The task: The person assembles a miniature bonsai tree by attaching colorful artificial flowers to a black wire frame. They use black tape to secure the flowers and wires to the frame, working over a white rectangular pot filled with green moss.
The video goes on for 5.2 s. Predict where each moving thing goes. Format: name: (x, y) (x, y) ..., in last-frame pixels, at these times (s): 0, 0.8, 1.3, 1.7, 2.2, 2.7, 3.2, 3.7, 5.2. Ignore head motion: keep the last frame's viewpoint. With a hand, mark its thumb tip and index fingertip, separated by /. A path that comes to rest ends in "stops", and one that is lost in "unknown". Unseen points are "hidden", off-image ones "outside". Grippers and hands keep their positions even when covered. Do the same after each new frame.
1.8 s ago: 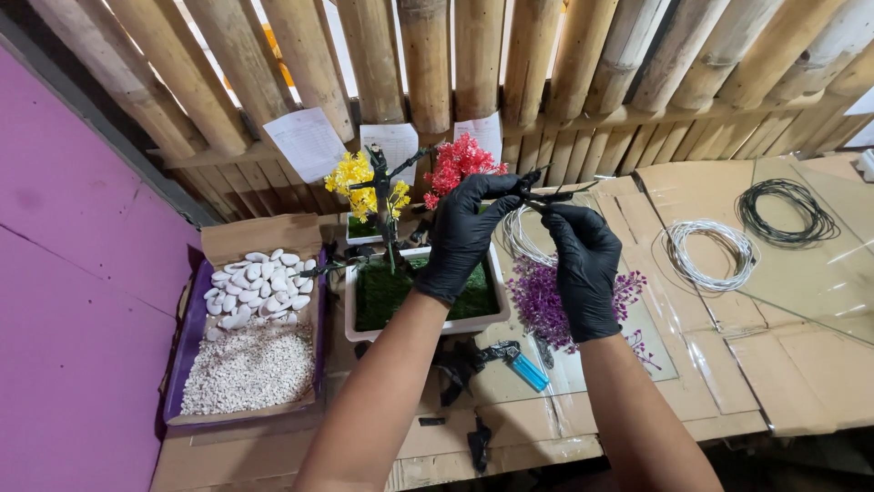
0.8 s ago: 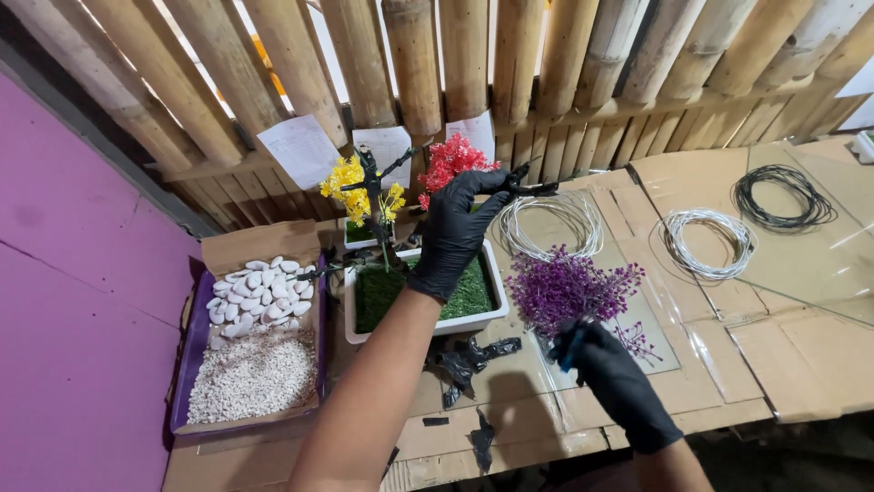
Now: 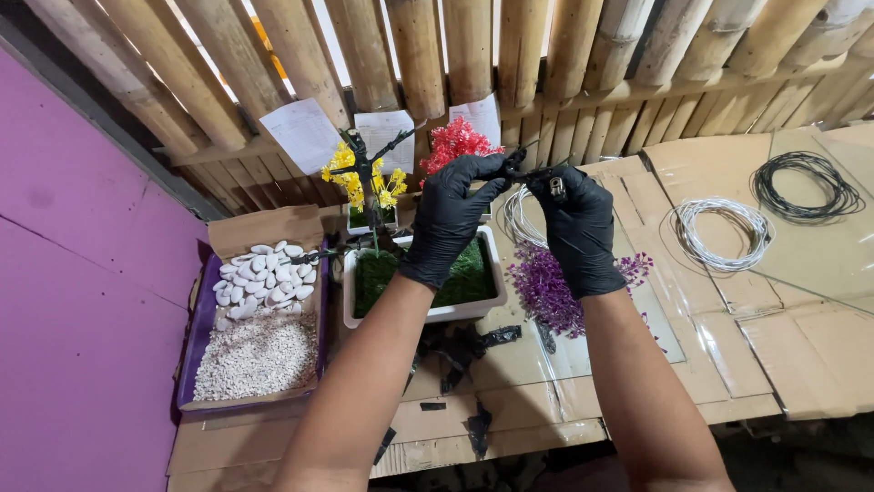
blue lighter: (557, 191) (524, 212) (527, 203) (527, 200) (511, 196) hidden hidden hidden (542, 167)
right hand: (523, 180)/(532, 174) (518, 202)/(501, 206) (510, 203)/(501, 203) (511, 203)/(510, 204) (497, 198)/(503, 199) (492, 174)/(488, 153) (523, 204)/(531, 189) (495, 186)/(504, 178) (511, 175)/(515, 168)

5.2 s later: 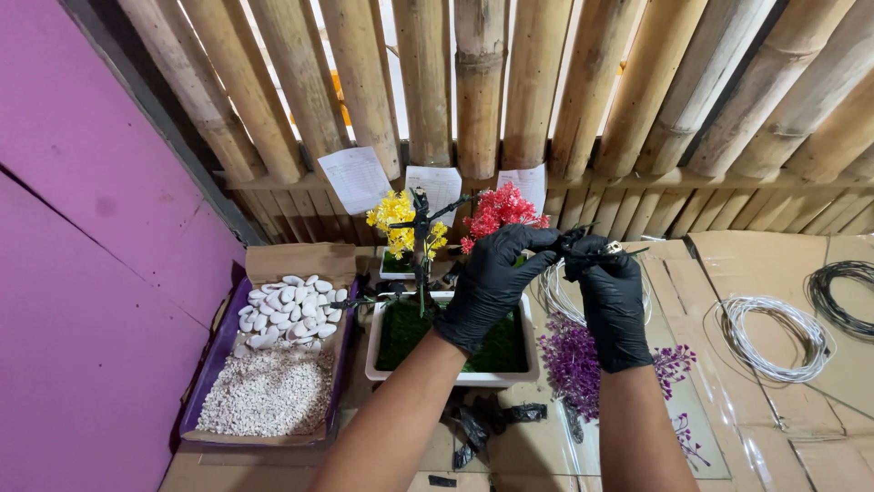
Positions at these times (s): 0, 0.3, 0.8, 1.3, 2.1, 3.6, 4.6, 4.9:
blue lighter: (613, 251) (603, 263) (586, 281) (572, 277) (588, 276) (571, 284) (549, 417) (543, 450)
left hand: (559, 249)/(557, 237) (560, 251)/(557, 236) (560, 252)/(558, 238) (561, 253)/(558, 237) (562, 252)/(557, 237) (559, 254)/(561, 237) (375, 435)/(373, 383) outside/(351, 400)
right hand: (567, 248)/(572, 242) (580, 279)/(579, 264) (572, 275)/(559, 276) (553, 277)/(560, 275) (572, 268)/(573, 270) (578, 276)/(583, 262) (539, 456)/(545, 458) (545, 436)/(568, 398)

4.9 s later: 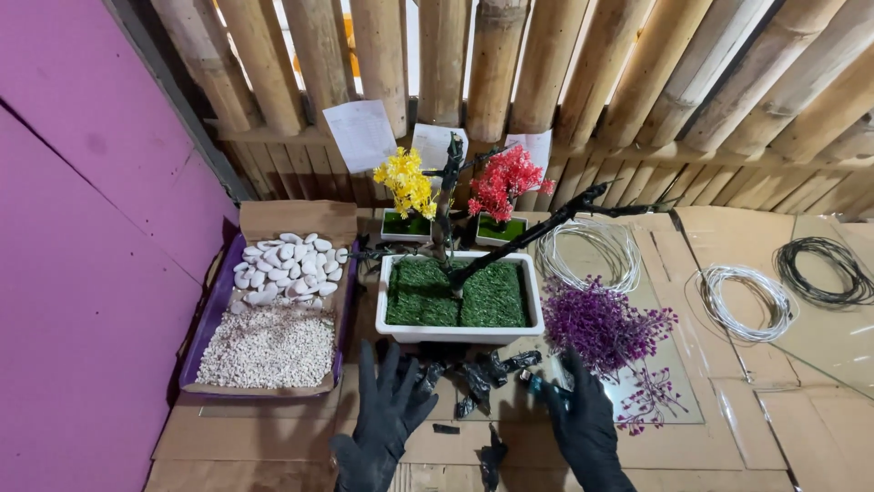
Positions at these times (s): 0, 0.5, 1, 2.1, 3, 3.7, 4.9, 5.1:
long black plastic tape strip: (437, 369) (437, 369) (424, 373) (500, 316) (519, 351) (503, 348) (448, 312) (446, 308)
left hand: (335, 428)/(368, 345) (365, 421)/(368, 353) (410, 397)/(409, 396) (498, 327)/(496, 319) (462, 353)/(470, 346) (519, 359)/(520, 327) (444, 313)/(445, 305) (436, 300)/(437, 288)
right hand: (547, 383)/(568, 349) (516, 411)/(527, 367) (456, 395)/(450, 367) (524, 327)/(538, 304) (589, 339)/(581, 339) (519, 346)/(508, 321) (459, 324)/(452, 320) (451, 321)/(447, 313)

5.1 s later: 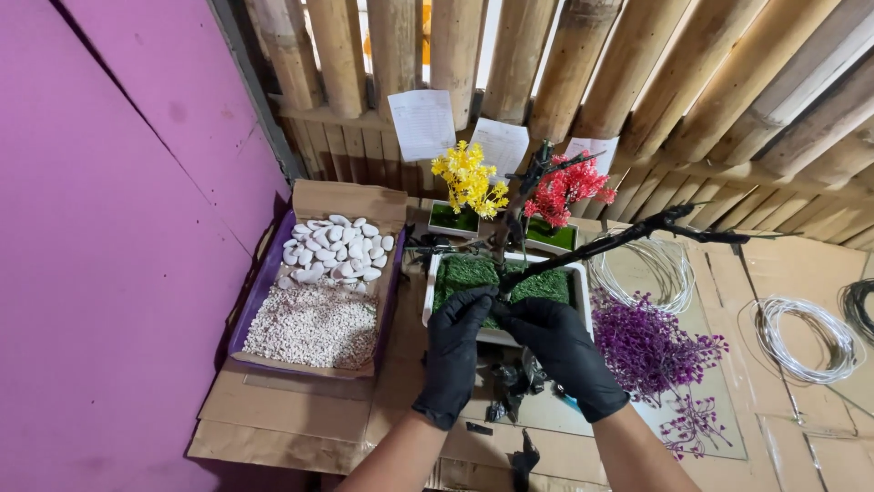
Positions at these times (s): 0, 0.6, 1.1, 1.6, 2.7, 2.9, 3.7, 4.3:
long black plastic tape strip: (497, 307) (497, 294) (491, 279) (497, 263) (510, 260) (512, 260) (507, 247) (487, 225)
left hand: (489, 299)/(490, 287) (482, 274)/(484, 268) (481, 254)/(473, 255) (483, 246)/(471, 261) (465, 234)/(463, 237) (450, 244)/(453, 243) (448, 231)/(470, 214) (490, 262)/(477, 247)
right hand: (502, 322)/(497, 313) (514, 307)/(521, 298) (506, 301)/(509, 294) (526, 271)/(529, 264) (528, 301)/(546, 260) (542, 258)/(548, 248) (520, 208)/(530, 196) (488, 191)/(494, 177)

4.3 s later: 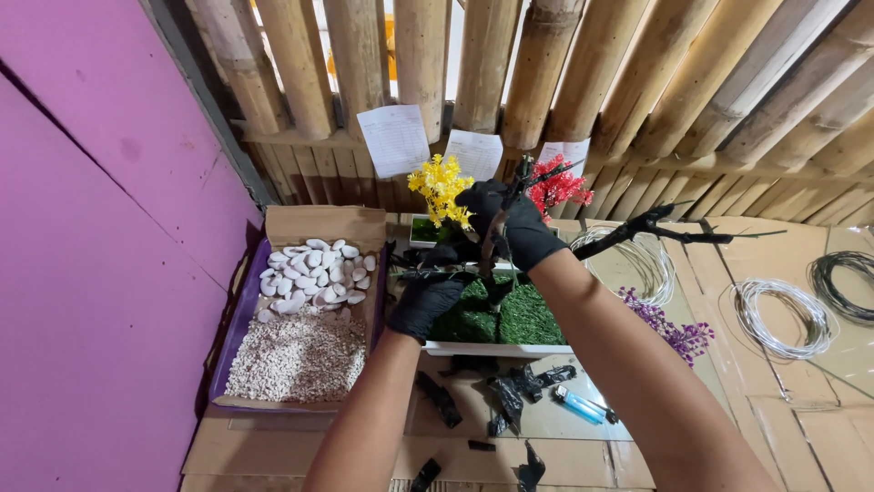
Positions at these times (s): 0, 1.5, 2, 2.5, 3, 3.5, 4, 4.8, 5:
long black plastic tape strip: (471, 243) (463, 261) (473, 285) (496, 316) (504, 308) (517, 286) (518, 287) (483, 275) (479, 269)
left hand: (477, 279)/(462, 265) (442, 270)/(440, 260) (459, 291)/(452, 296) (493, 309)/(482, 319) (472, 297)/(469, 297) (493, 277)/(487, 283) (502, 273)/(491, 278) (482, 275)/(479, 271) (455, 260)/(462, 243)
right hand: (470, 211)/(474, 195) (487, 264)/(490, 266) (485, 272)/(492, 264) (513, 311)/(519, 282) (520, 302)/(516, 290) (553, 261)/(544, 267) (558, 295)/(596, 249) (497, 289)/(504, 252) (500, 289)/(501, 255)

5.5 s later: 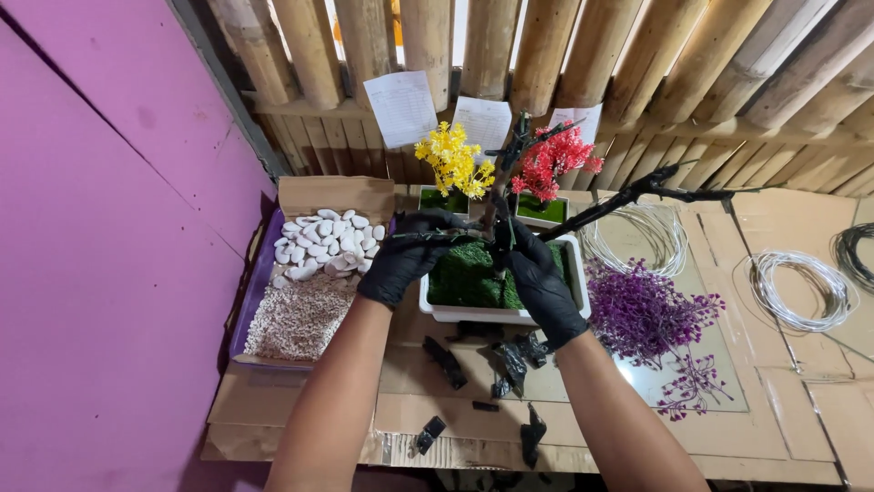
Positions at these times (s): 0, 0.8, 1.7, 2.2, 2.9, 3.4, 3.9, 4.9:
long black plastic tape strip: (472, 235) (464, 275) (494, 254) (485, 238) (484, 245) (477, 234) (470, 233) (457, 252)
left hand: (462, 238)/(463, 217) (463, 282)/(456, 283) (455, 252)/(460, 244) (469, 237)/(469, 231) (483, 235)/(485, 220) (484, 225)/(486, 207) (427, 234)/(439, 220) (458, 261)/(458, 267)
right hand: (497, 250)/(492, 219) (471, 270)/(458, 265) (522, 258)/(509, 255) (533, 229)/(528, 222) (531, 221)/(535, 220) (536, 241)/(522, 220) (490, 255)/(495, 229) (465, 243)/(457, 250)

